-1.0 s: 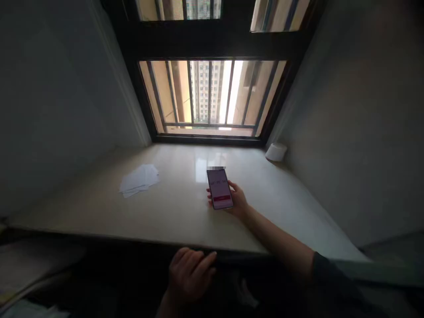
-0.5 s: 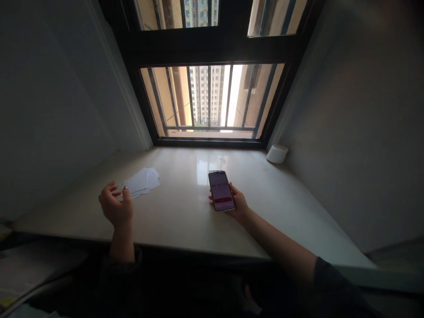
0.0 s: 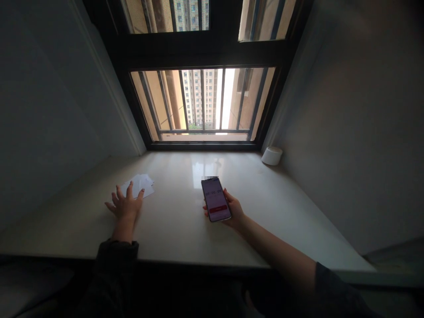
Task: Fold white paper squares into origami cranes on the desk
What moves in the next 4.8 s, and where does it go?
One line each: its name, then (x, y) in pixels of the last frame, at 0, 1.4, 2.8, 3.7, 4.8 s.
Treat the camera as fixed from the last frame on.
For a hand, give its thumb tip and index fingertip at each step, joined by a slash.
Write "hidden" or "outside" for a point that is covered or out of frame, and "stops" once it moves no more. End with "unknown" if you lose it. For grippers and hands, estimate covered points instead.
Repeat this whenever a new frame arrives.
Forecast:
smartphone in white case: (216, 199) (298, 200) (307, 208) stops
white paper square: hidden (131, 189) (209, 177) stops
left hand: (141, 191)/(131, 184) (139, 190)/(138, 193) (194, 172)/(195, 178) (200, 177)/(199, 178) (205, 179)/(201, 177)
right hand: (224, 190)/(208, 194) (288, 198)/(295, 191) (219, 178)/(215, 179) (214, 184)/(215, 175) (215, 181)/(216, 182)

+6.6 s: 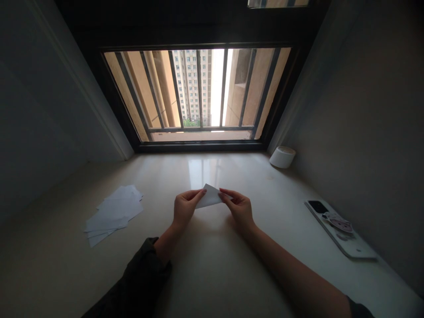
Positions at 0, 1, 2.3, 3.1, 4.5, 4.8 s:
left hand: (205, 192)/(204, 190) (201, 192)/(200, 200) (214, 202)/(214, 202) (212, 200)/(212, 201) (196, 186)/(195, 190) (191, 185)/(191, 189)
right hand: (221, 196)/(220, 191) (210, 201)/(210, 206) (216, 197)/(218, 205) (235, 184)/(227, 186) (211, 200)/(213, 207) (211, 200)/(213, 207)

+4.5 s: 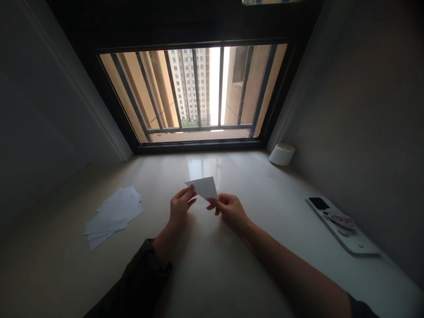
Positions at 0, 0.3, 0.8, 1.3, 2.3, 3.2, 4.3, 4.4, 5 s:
left hand: (194, 186)/(194, 190) (190, 185)/(190, 189) (185, 186)/(186, 195) (187, 185)/(191, 194) (199, 187)/(207, 193) (211, 197)/(215, 193) (194, 189)/(195, 189) (193, 189)/(194, 188) (195, 193)/(201, 196)
right hand: (210, 199)/(213, 206) (210, 200)/(212, 206) (211, 200)/(214, 208) (217, 194)/(216, 200) (216, 201)/(209, 196) (215, 201)/(212, 197) (223, 193)/(218, 189) (220, 197)/(216, 189) (222, 192)/(222, 195)

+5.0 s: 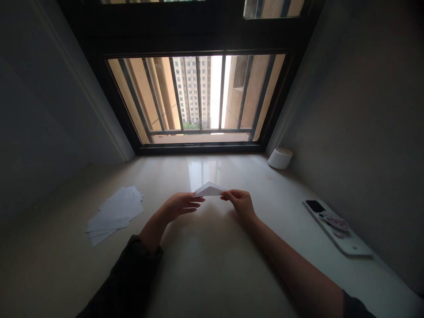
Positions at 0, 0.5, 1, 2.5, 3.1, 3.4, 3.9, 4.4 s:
white paper square: (209, 190) (209, 190) (208, 193) (204, 197) (203, 202) (195, 197) (190, 199) (189, 197)
left hand: (196, 193)/(201, 196) (200, 189)/(201, 181) (203, 192)/(199, 182) (202, 195)/(201, 187) (202, 197)/(201, 190) (193, 194)/(192, 185) (187, 194)/(188, 188) (187, 193)/(187, 187)
right hand: (222, 193)/(222, 195) (222, 193)/(221, 196) (219, 195)/(219, 191) (209, 196)/(209, 188) (209, 200)/(209, 192) (201, 196)/(201, 187) (194, 195)/(194, 189) (194, 195)/(194, 188)

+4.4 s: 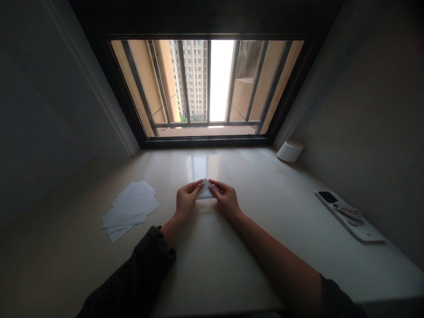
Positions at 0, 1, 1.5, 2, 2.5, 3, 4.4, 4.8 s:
white paper square: (205, 190) (207, 190) (209, 185) (205, 185) (206, 184) (211, 181) (210, 176) (206, 181)
left hand: (205, 185)/(203, 180) (205, 185)/(204, 180) (202, 183)/(200, 181) (196, 182)/(194, 180) (199, 182)/(197, 179) (208, 187)/(209, 190) (204, 184)/(202, 181) (200, 181)/(201, 184)
right hand: (211, 187)/(210, 181) (213, 185)/(216, 176) (206, 187)/(205, 188) (205, 189)/(205, 194) (206, 189)/(208, 195) (214, 183)/(214, 190) (217, 181)/(215, 185) (211, 187)/(211, 192)

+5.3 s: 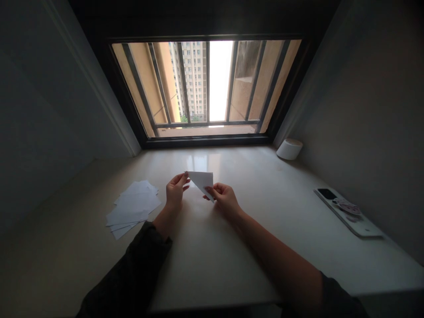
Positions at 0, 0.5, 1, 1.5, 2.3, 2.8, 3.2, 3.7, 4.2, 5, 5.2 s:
white paper square: (203, 182) (201, 184) (201, 183) (201, 184) (207, 185) (209, 184) (214, 179) (215, 179) (205, 174) (210, 177) (208, 184)
left hand: (189, 173)/(189, 175) (185, 174)/(185, 177) (184, 173)/(184, 174) (177, 173)/(179, 175) (200, 182)/(198, 182) (204, 186)/(202, 183) (204, 187)/(203, 190) (203, 187)/(201, 190) (194, 179)/(190, 179) (201, 183)/(191, 174) (205, 185)/(197, 172)
right hand: (208, 187)/(210, 193) (207, 189)/(208, 194) (206, 188)/(210, 195) (208, 189)/(211, 195) (216, 181)/(213, 186) (216, 181)/(215, 185) (224, 174)/(221, 179) (227, 173)/(226, 178) (224, 174)/(216, 172) (222, 176)/(224, 177) (216, 181)/(218, 175)

